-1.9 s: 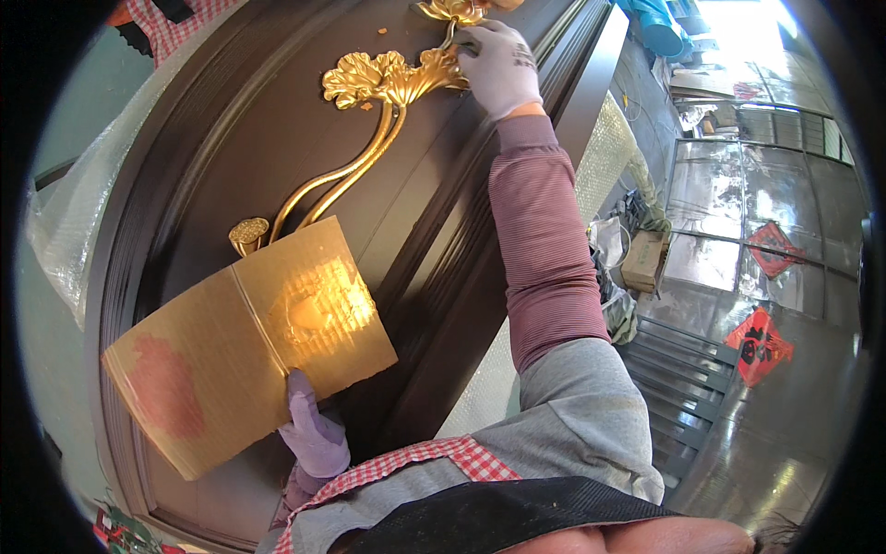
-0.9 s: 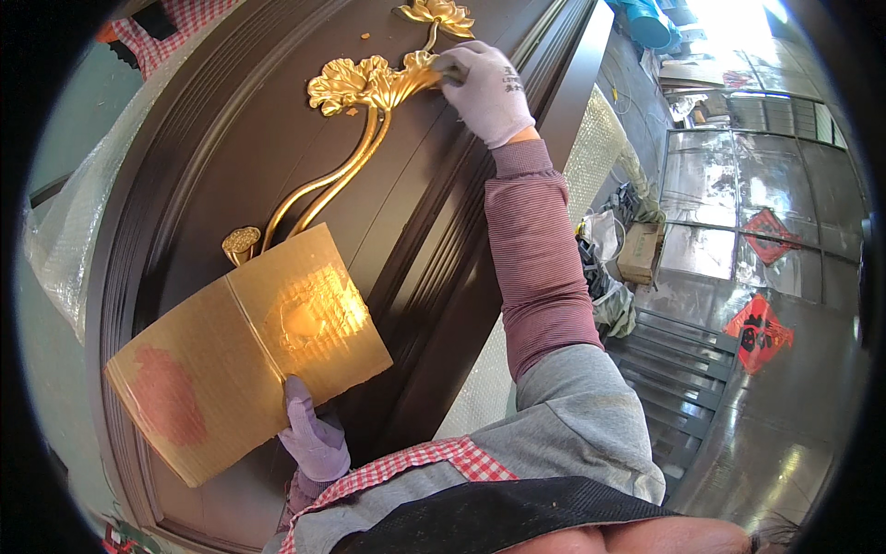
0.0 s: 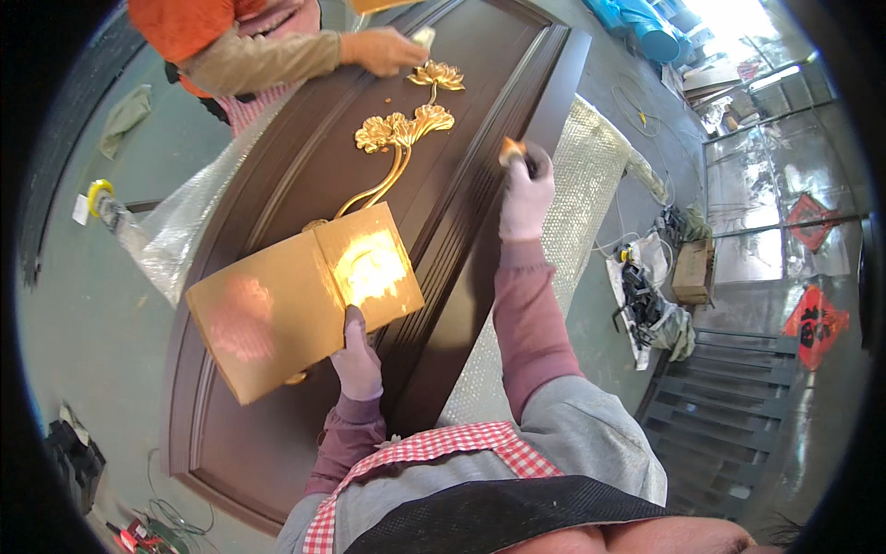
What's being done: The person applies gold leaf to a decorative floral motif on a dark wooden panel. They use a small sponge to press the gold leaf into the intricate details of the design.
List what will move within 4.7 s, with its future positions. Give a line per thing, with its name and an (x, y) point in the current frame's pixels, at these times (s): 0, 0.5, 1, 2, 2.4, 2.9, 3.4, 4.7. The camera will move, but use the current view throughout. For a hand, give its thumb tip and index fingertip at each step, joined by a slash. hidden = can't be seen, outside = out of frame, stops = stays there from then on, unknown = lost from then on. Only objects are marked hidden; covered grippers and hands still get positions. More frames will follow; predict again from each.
cardboard palette with gold and red paint patches: (305, 299) (273, 380) (241, 539) (523, 526) (593, 491) (686, 377) (696, 330) (562, 341)
small gold-stained sponge: (512, 150) (598, 287) (607, 442) (625, 508) (662, 473) (721, 395) (735, 315) (629, 250)
left hand: (355, 320)/(349, 302) (310, 408)/(302, 364) (275, 550)/(265, 524) (534, 532)/(537, 512) (598, 495)/(600, 479) (680, 408)/(680, 399) (703, 343)/(698, 335) (596, 325)/(576, 312)
right hand: (515, 155)/(520, 148) (605, 300)/(596, 273) (608, 451)/(609, 435) (627, 516)/(629, 500) (669, 471)/(665, 466) (720, 405)/(719, 389) (733, 320)/(738, 308) (633, 258)/(625, 250)

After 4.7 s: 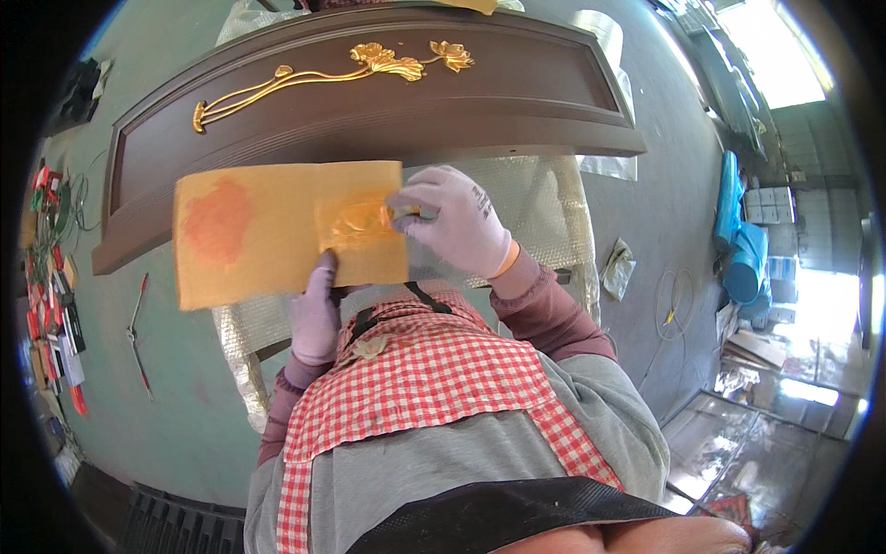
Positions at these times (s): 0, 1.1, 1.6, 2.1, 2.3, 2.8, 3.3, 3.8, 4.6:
cardboard palette with gold and red paint patches: (291, 231) (258, 178) (258, 165) (262, 161) (265, 160) (295, 126) (298, 104) (288, 138) (274, 156)
small gold-stained sponge: (401, 211) (418, 67) (418, 69) (420, 70) (429, 64) (428, 39) (387, 54) (445, 58) (428, 66)
left hand: (327, 258)/(336, 245) (297, 191)/(284, 196) (300, 203)/(282, 166) (305, 202)/(291, 162) (309, 198)/(296, 160) (335, 164)/(328, 136) (351, 140)/(354, 112) (331, 177)/(318, 142) (313, 193)/(303, 159)
right hand: (402, 225)/(396, 205) (421, 65)/(418, 64) (421, 70)/(419, 68) (424, 67)/(421, 67) (431, 62)/(429, 60) (436, 43)/(434, 33) (396, 61)/(387, 48) (447, 60)/(444, 54) (430, 67)/(427, 64)

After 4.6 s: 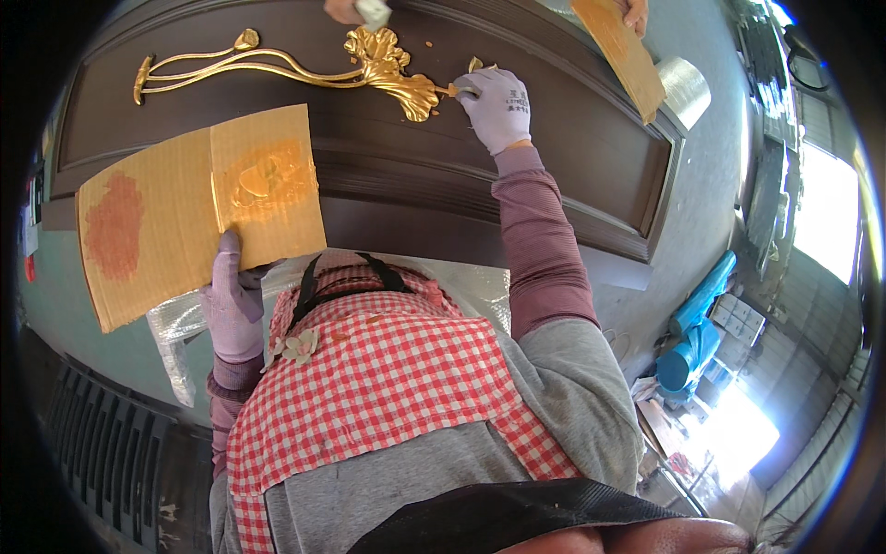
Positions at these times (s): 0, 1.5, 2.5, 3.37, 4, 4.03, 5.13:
cardboard palette with gold and red paint patches: (201, 209) (219, 197) (254, 161) (218, 201) stops
small gold-stained sponge: (458, 90) (538, 82) (431, 146) (485, 97) (493, 90) (493, 87) (482, 118)
left hand: (241, 264)/(232, 227) (256, 260)/(252, 218) (307, 242)/(324, 206) (256, 259)/(256, 213) (259, 256)/(257, 210) (259, 256)/(258, 211) (259, 259)/(260, 217)
right hand: (460, 93)/(458, 85) (538, 89)/(537, 75) (440, 153)/(431, 129) (483, 100)/(481, 93) (488, 100)/(486, 91) (488, 97)/(485, 88) (485, 117)/(482, 112)

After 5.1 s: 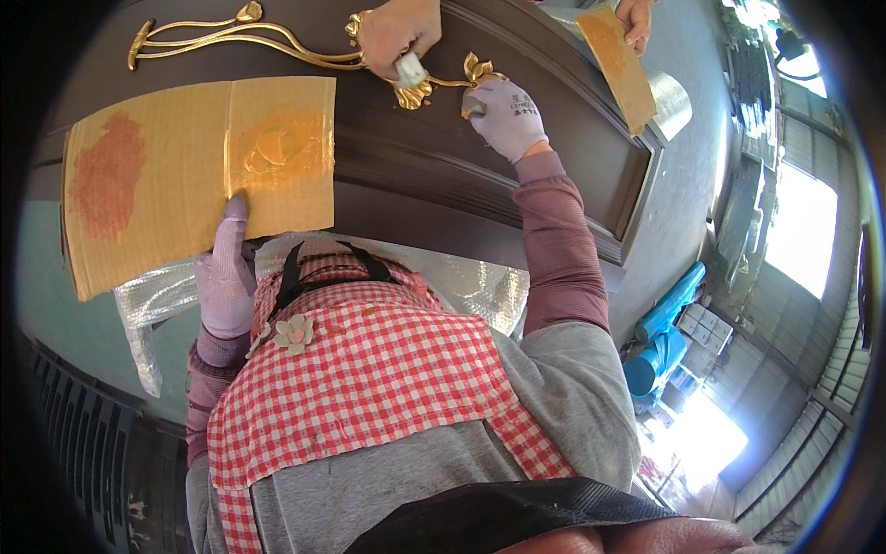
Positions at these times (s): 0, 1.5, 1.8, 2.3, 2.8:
cardboard palette with gold and red paint patches: (201, 175) (200, 186) (220, 169) (223, 174) (213, 186)
small gold-stained sponge: (471, 112) (484, 101) (487, 93) (496, 101) (468, 106)
left hand: (236, 238)/(243, 193) (244, 242)/(243, 204) (263, 235)/(263, 195) (266, 240)/(266, 205) (257, 249)/(254, 205)
right hand: (473, 112)/(471, 106) (485, 103)/(481, 92) (485, 98)/(482, 73) (496, 115)/(495, 96) (471, 114)/(467, 99)

